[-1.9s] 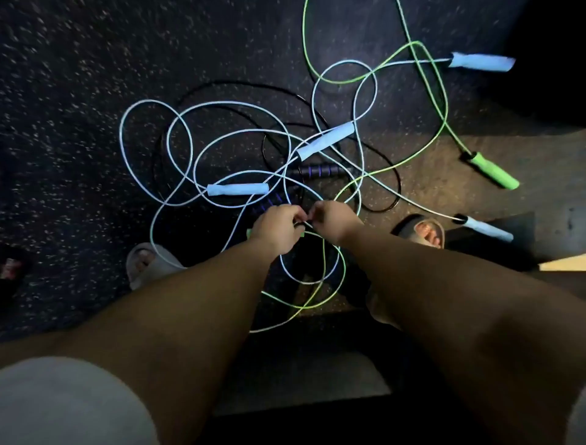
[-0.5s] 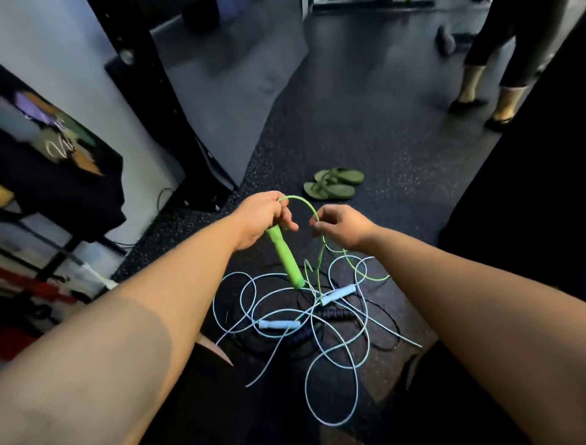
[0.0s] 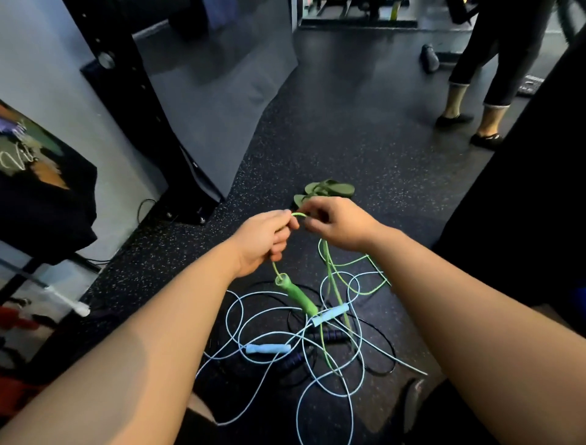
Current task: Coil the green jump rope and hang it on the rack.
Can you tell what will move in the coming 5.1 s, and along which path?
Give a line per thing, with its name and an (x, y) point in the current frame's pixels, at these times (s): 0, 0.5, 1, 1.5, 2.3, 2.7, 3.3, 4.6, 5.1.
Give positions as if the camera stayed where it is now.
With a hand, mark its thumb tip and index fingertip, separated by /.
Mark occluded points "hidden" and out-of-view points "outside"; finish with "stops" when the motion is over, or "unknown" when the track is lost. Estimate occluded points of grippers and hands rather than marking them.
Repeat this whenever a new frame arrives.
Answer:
green jump rope: (325, 250) (298, 218) (310, 253) (316, 235) (296, 241) (295, 259) (316, 265) (287, 224) (292, 236)
left hand: (289, 211)/(297, 227) (291, 233)/(292, 244) (273, 221)/(287, 230) (258, 231)/(269, 240) (291, 232)/(299, 248) (257, 240)/(270, 238) (280, 248)/(296, 252) (280, 219)/(293, 235) (254, 206)/(276, 198)
right hand: (308, 222)/(302, 218) (316, 210)/(326, 225) (309, 233)/(320, 239) (317, 207)/(326, 236) (304, 245)/(304, 245) (336, 249)/(341, 243) (301, 231)/(303, 238) (293, 225)/(294, 230) (294, 246)/(300, 263)

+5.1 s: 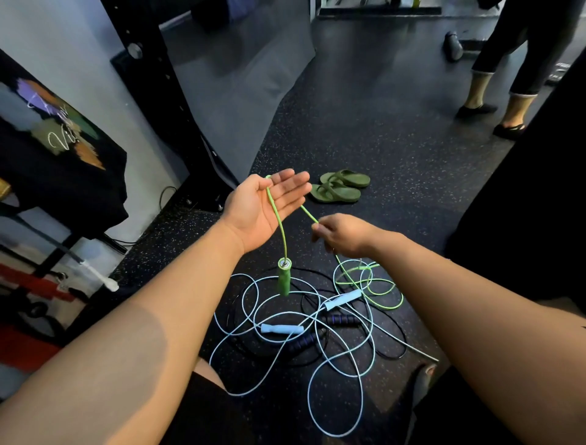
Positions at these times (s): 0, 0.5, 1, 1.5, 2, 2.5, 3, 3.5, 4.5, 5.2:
green jump rope: (309, 215) (284, 228) (298, 222) (293, 203) (285, 215) (303, 227) (290, 197) (281, 206) (292, 209) (296, 216)
left hand: (274, 184)/(295, 177) (285, 202)/(304, 198) (293, 213)/(304, 231) (267, 179)/(299, 168) (278, 192)/(309, 204) (293, 193)/(313, 230) (254, 164)/(307, 172) (274, 177)/(299, 195) (266, 172)/(307, 193) (300, 198)/(315, 233)
right hand: (310, 226)/(316, 242) (289, 233)/(298, 237) (305, 210)/(316, 210) (304, 226)/(307, 244) (290, 226)/(297, 231) (309, 204)/(331, 208) (312, 213)/(319, 229) (300, 220)/(306, 226) (312, 204)/(315, 227) (295, 228)/(307, 229)

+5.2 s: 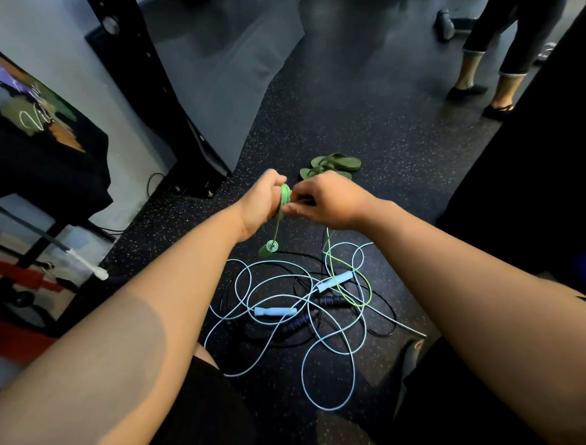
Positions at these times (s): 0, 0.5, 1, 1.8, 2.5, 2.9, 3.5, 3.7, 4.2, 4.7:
green jump rope: (285, 195) (291, 206) (271, 174) (297, 215) (276, 175) (277, 185) (296, 212) (298, 200) (280, 173) (288, 191)
left hand: (288, 176)/(305, 212) (277, 166)/(304, 206) (240, 146)/(288, 149) (296, 185)/(320, 226) (245, 145)/(292, 150) (267, 161)/(295, 172) (295, 176)/(314, 219) (287, 163)/(312, 201) (258, 146)/(301, 155) (287, 171)/(309, 193)
right hand: (284, 207)/(296, 208) (302, 180)/(320, 197) (297, 209)/(298, 222) (304, 208)/(322, 200) (299, 206)/(305, 225) (297, 212)/(310, 221) (304, 185)/(323, 186) (313, 178)/(329, 192) (306, 209)/(314, 224) (292, 209)/(299, 214)

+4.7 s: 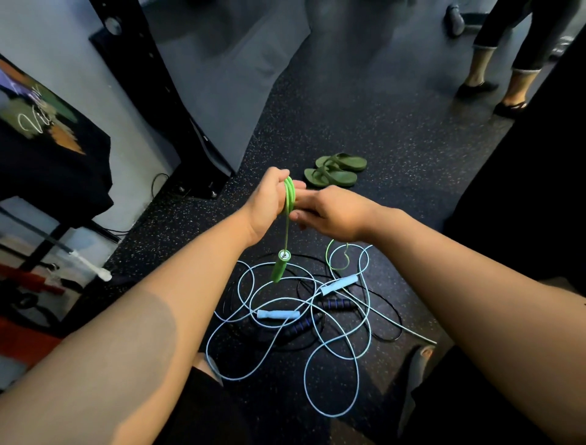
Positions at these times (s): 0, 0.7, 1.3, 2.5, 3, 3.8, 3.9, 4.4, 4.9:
green jump rope: (289, 195) (302, 204) (276, 178) (298, 196) (276, 183) (296, 216) (295, 216) (291, 185) (279, 187)
left hand: (288, 174)/(311, 196) (286, 162)/(318, 202) (247, 144)/(294, 157) (271, 150)/(298, 190) (251, 144)/(290, 165) (299, 166)/(310, 220) (298, 164)/(312, 221) (247, 131)/(289, 175) (272, 143)/(288, 170)
right hand: (293, 214)/(300, 219) (317, 180)/(327, 201) (302, 219)/(305, 233) (313, 191)/(318, 207) (302, 226)/(308, 234) (303, 206)/(314, 197) (305, 203)/(317, 197) (312, 209)/(319, 226) (298, 223)/(311, 230)

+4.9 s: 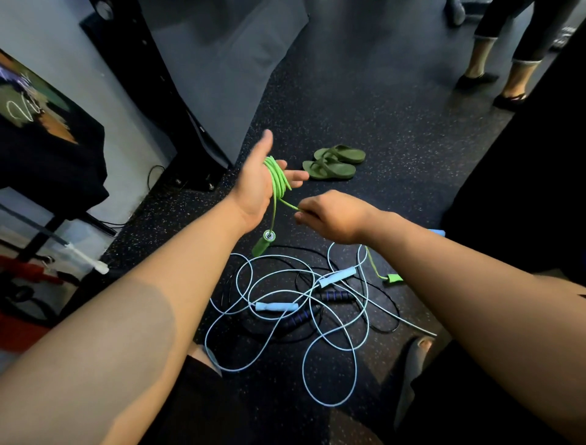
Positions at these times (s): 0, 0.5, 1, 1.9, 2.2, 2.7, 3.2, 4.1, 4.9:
green jump rope: (277, 178) (292, 202) (297, 210) (277, 178) (293, 201) (301, 198) (266, 164) (303, 227) (203, 203)
left hand: (271, 132)/(287, 160) (303, 152)/(314, 205) (277, 133)/(298, 204) (272, 130)/(296, 177) (302, 151)/(319, 212) (252, 123)/(296, 193) (207, 113)/(275, 147) (295, 155)/(298, 226) (203, 197)/(216, 194)
right hand: (298, 215)/(311, 222) (295, 213)/(314, 203) (312, 186)/(324, 194) (292, 211)/(304, 213) (290, 213)/(301, 198) (315, 180)/(333, 197) (305, 218)/(307, 232) (293, 216)/(300, 195) (219, 178)/(223, 194)

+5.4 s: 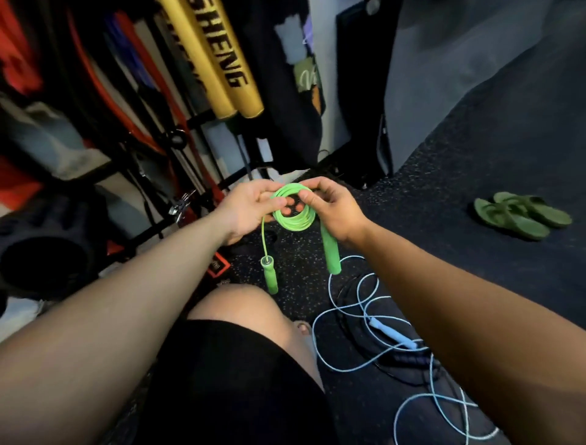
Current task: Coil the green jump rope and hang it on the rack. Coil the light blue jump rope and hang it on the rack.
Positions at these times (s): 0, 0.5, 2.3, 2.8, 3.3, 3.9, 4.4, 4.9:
green jump rope: (294, 207) (251, 229) (219, 215) (218, 213) (210, 209) stops
left hand: (283, 204)/(291, 192) (232, 223)/(230, 212) (201, 214)/(199, 216) (203, 214)/(201, 222) (264, 209)/(263, 212) (419, 216)/(406, 218) (441, 305)/(433, 305) (375, 311)/(376, 309)
right hand: (302, 196)/(298, 193) (246, 214)/(245, 211) (215, 201)/(215, 198) (231, 204)/(230, 199) (290, 217)/(289, 215) (429, 261)/(429, 258) (459, 321)/(456, 319) (409, 318)/(404, 320)

